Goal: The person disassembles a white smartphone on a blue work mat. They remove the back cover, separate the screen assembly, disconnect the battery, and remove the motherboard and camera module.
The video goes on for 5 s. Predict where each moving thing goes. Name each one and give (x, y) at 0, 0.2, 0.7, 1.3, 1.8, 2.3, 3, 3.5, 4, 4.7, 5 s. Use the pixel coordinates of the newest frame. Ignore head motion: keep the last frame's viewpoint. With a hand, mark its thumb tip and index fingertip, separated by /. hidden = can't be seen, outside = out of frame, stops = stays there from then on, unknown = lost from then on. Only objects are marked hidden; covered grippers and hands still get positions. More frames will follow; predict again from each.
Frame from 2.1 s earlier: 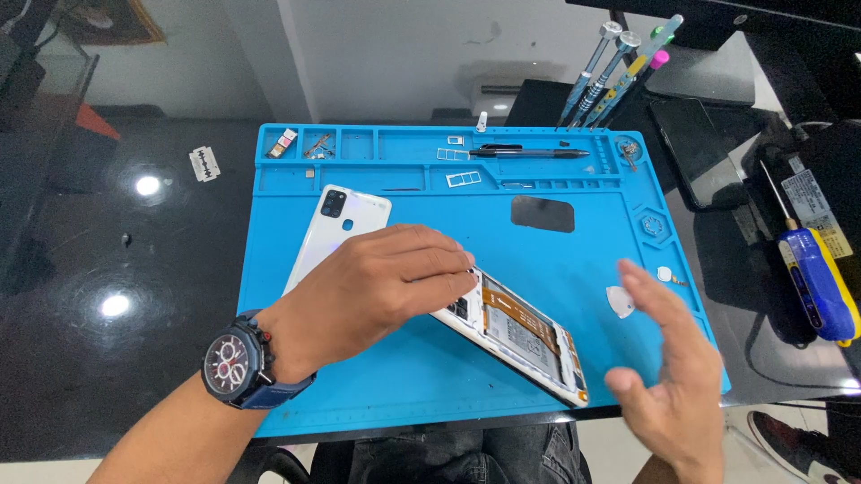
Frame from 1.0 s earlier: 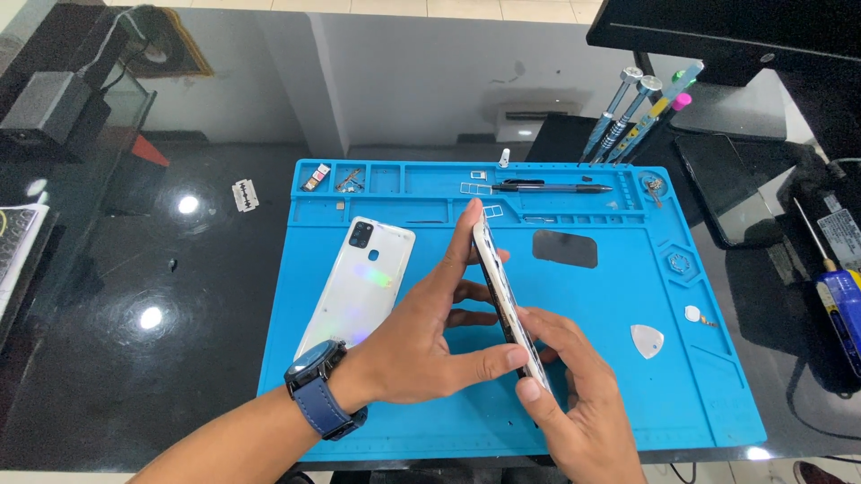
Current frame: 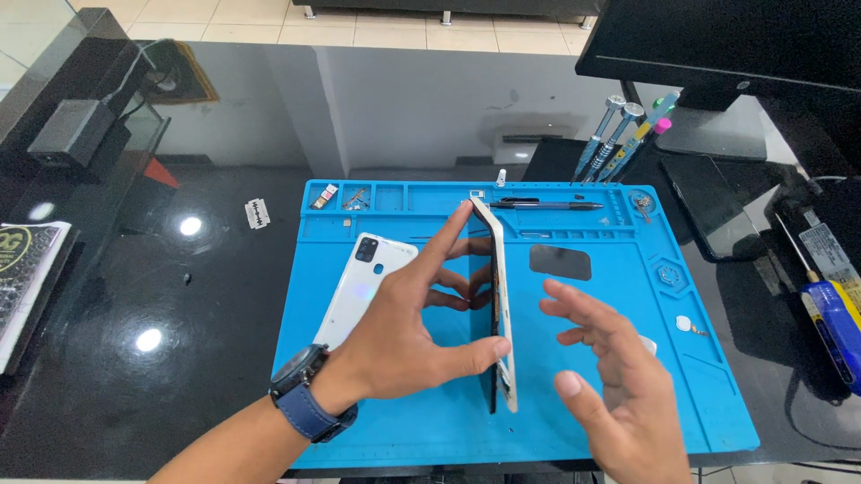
black phone screen assembly with battery: (487, 307) (482, 299) (477, 304) (477, 314) (475, 320) (458, 300) (431, 297) (449, 322) (443, 324) (440, 332) (437, 333)
white phone midframe: (504, 307) (503, 311) (486, 315) (484, 326) (480, 332) (479, 330) (543, 331) (559, 356) (528, 361) (535, 365) (523, 359)
orange flex ribbon cable: hidden hidden hidden hidden hidden hidden (441, 312) (461, 336) (456, 332) (452, 338) (450, 342)
left hand: (501, 342)/(465, 199) (489, 348)/(479, 216) (492, 347)/(487, 249) (491, 355)/(486, 256) (489, 357)/(488, 261) (468, 305)/(470, 238) (447, 278)/(448, 248) (462, 315)/(452, 254) (459, 330)/(450, 274) (458, 337)/(442, 283) (450, 308)/(433, 270)
right hand: (559, 365)/(557, 289) (558, 308)/(554, 235) (537, 287)/(516, 246) (538, 284)/(518, 256) (543, 265)/(518, 268) (539, 261)/(521, 268) (597, 242)/(569, 246) (591, 247)/(562, 248) (570, 275)/(546, 262) (557, 305)/(546, 264) (550, 296)/(536, 255)

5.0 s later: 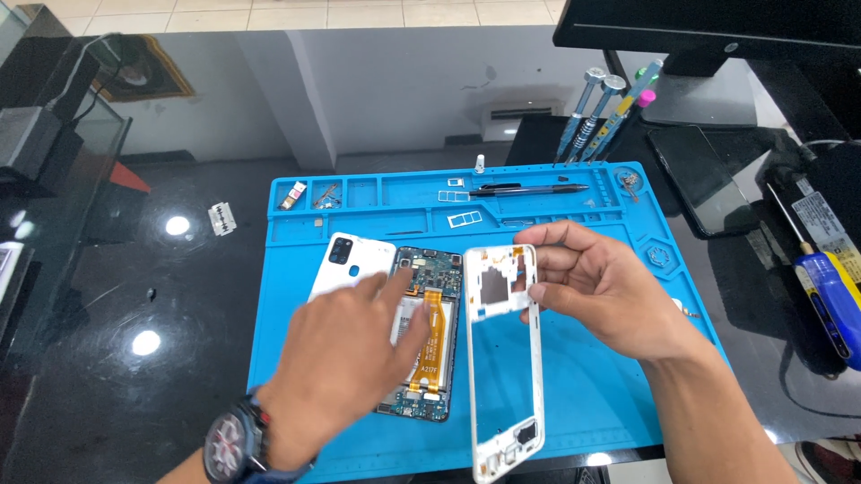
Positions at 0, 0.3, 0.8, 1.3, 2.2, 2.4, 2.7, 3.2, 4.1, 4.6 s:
white phone midframe: (504, 359) (453, 354) (380, 325) (390, 313) (413, 317) (420, 321) (418, 320) (426, 317) (417, 329) (420, 346)
left hand: (426, 309)/(408, 267) (419, 296)/(442, 209) (348, 227)/(382, 196) (361, 224)/(383, 198) (376, 270)/(389, 210) (389, 283)/(398, 223) (389, 281)/(398, 225) (398, 292)/(397, 235) (391, 297)/(395, 241) (372, 271)/(404, 224)
right hand: (530, 290)/(515, 247) (485, 284)/(470, 238) (439, 264)/(416, 217) (468, 269)/(463, 246) (451, 274)/(461, 261) (452, 271)/(462, 261) (453, 267)/(466, 265) (445, 275)/(459, 271) stops

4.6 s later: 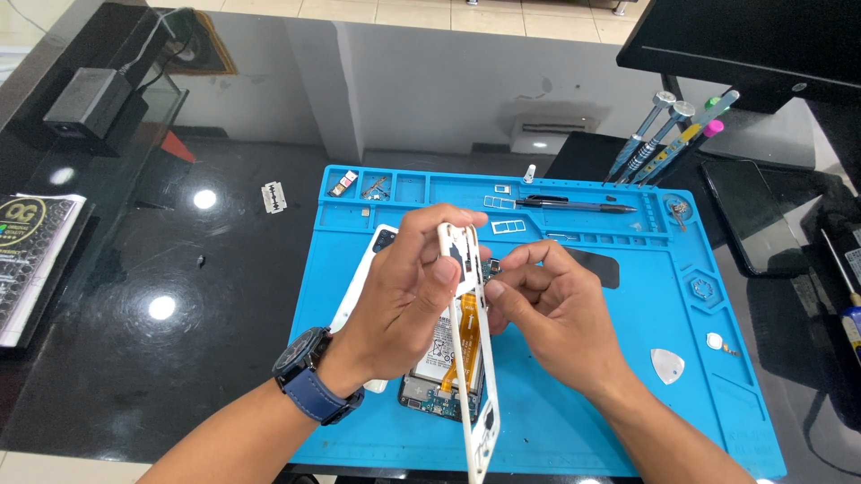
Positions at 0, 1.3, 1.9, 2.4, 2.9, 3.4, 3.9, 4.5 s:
black phone screen assembly with battery: (453, 337) (453, 337) (453, 337) (453, 337) (453, 337) (453, 337) (453, 337) (464, 353)
white phone midframe: (470, 347) (466, 317) (340, 299) (259, 308) stops
white phone back cover: (371, 304) (371, 304) (371, 304) (371, 304) (371, 304) (377, 304) (362, 348) (356, 343)
left hand: (447, 267)/(473, 225) (450, 241)/(448, 220) (327, 224)/(326, 203) (251, 255)/(244, 230) (265, 257)/(241, 216) (390, 397)/(373, 311) (400, 438)/(357, 372) (387, 434)/(363, 407)
right hand: (493, 286)/(503, 274) (517, 276)/(513, 233) (536, 268)/(539, 225) (532, 273)/(531, 233) (523, 282)/(518, 252) (506, 295)/(502, 262) (441, 402)/(427, 327) (429, 461)/(446, 428)

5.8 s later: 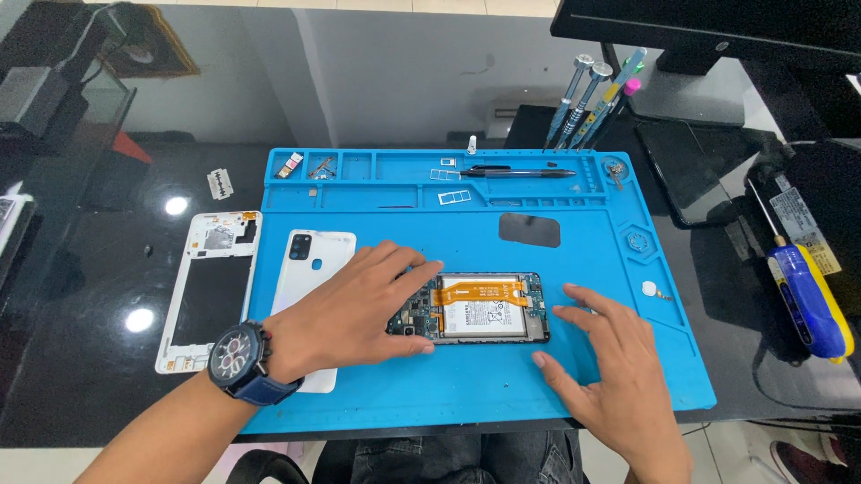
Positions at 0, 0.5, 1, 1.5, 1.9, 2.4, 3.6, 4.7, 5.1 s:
black phone screen assembly with battery: (467, 308) (469, 321) (481, 343) (482, 375) (475, 377) (475, 369) (491, 330) (471, 339) (472, 340)
orange flex ribbon cable: (482, 290) (474, 300) (477, 334) (471, 361) (460, 365) (458, 354) (499, 321) (481, 319) (481, 320)
left hand: (430, 349)/(440, 267) (427, 372)/(436, 275) (433, 377)/(453, 298) (433, 381)/(450, 316) (431, 382)/(448, 317) (428, 382)/(448, 316) (435, 367)/(449, 286) (428, 379)/(449, 293) (429, 380)/(451, 296)
right hand: (540, 359)/(556, 312) (514, 374)/(535, 306) (549, 380)/(606, 343) (518, 404)/(578, 387) (491, 411)/(553, 394) (471, 397)/(545, 382) (556, 342)/(605, 323) (553, 327)/(545, 312) (543, 316)/(534, 307)

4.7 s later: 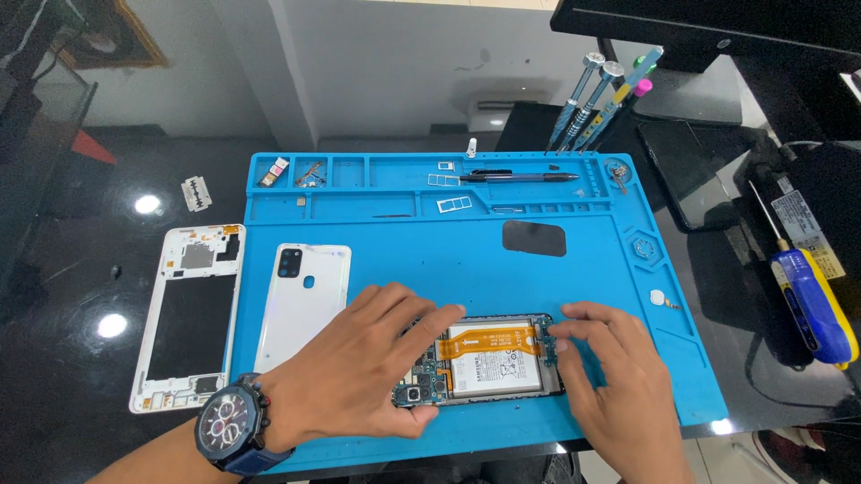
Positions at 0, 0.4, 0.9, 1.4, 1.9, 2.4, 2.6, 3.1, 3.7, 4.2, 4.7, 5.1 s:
left hand: (437, 410)/(458, 315) (438, 410)/(458, 317) (438, 409)/(457, 316) (443, 414)/(457, 312) (441, 410)/(455, 310) (442, 411)/(457, 312) (442, 412)/(457, 311) (443, 413)/(458, 310) (441, 414)/(456, 309) (428, 421)/(450, 292) (414, 424)/(446, 289) (410, 426)/(445, 289)
right hand: (565, 345)/(555, 329) (554, 333)/(543, 323) (561, 332)/(545, 329) (535, 315)/(541, 321) (555, 342)/(546, 324) (566, 373)/(536, 331) (563, 366)/(540, 339) (552, 371)/(535, 345) (547, 359)/(551, 336) (440, 371)/(446, 360) (439, 367)/(457, 365) (443, 365)/(459, 366)

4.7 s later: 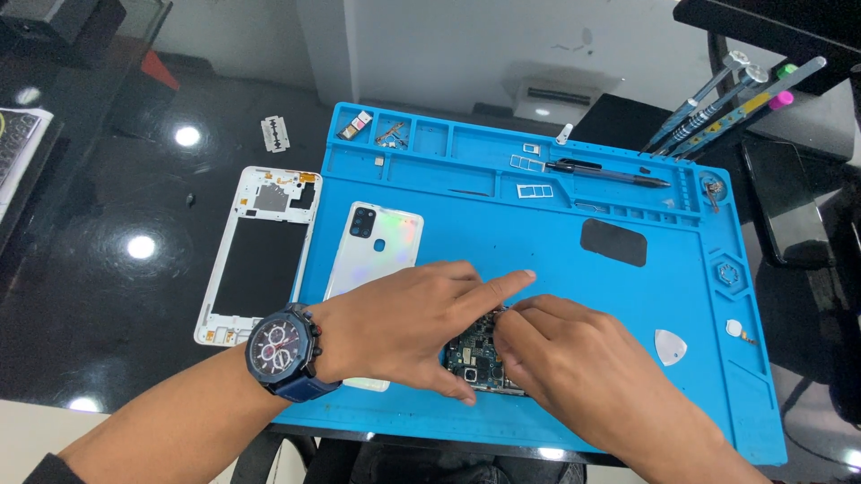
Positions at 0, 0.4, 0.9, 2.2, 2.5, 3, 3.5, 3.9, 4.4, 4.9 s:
left hand: (475, 409)/(528, 279) (469, 409)/(526, 278) (469, 407)/(529, 280) (476, 396)/(529, 296) (477, 398)/(526, 293) (473, 400)/(525, 296) (478, 400)/(528, 296) (476, 401)/(529, 298) (479, 397)/(527, 299) (494, 397)/(533, 308)
right hand: (501, 355)/(521, 357) (504, 354)/(522, 359) (505, 365)/(511, 356) (528, 352)/(534, 340) (508, 367)/(513, 366) (506, 362)/(514, 364) (506, 362)/(509, 367) (507, 387)/(508, 363) (505, 390)/(502, 355) (510, 395)/(510, 376)

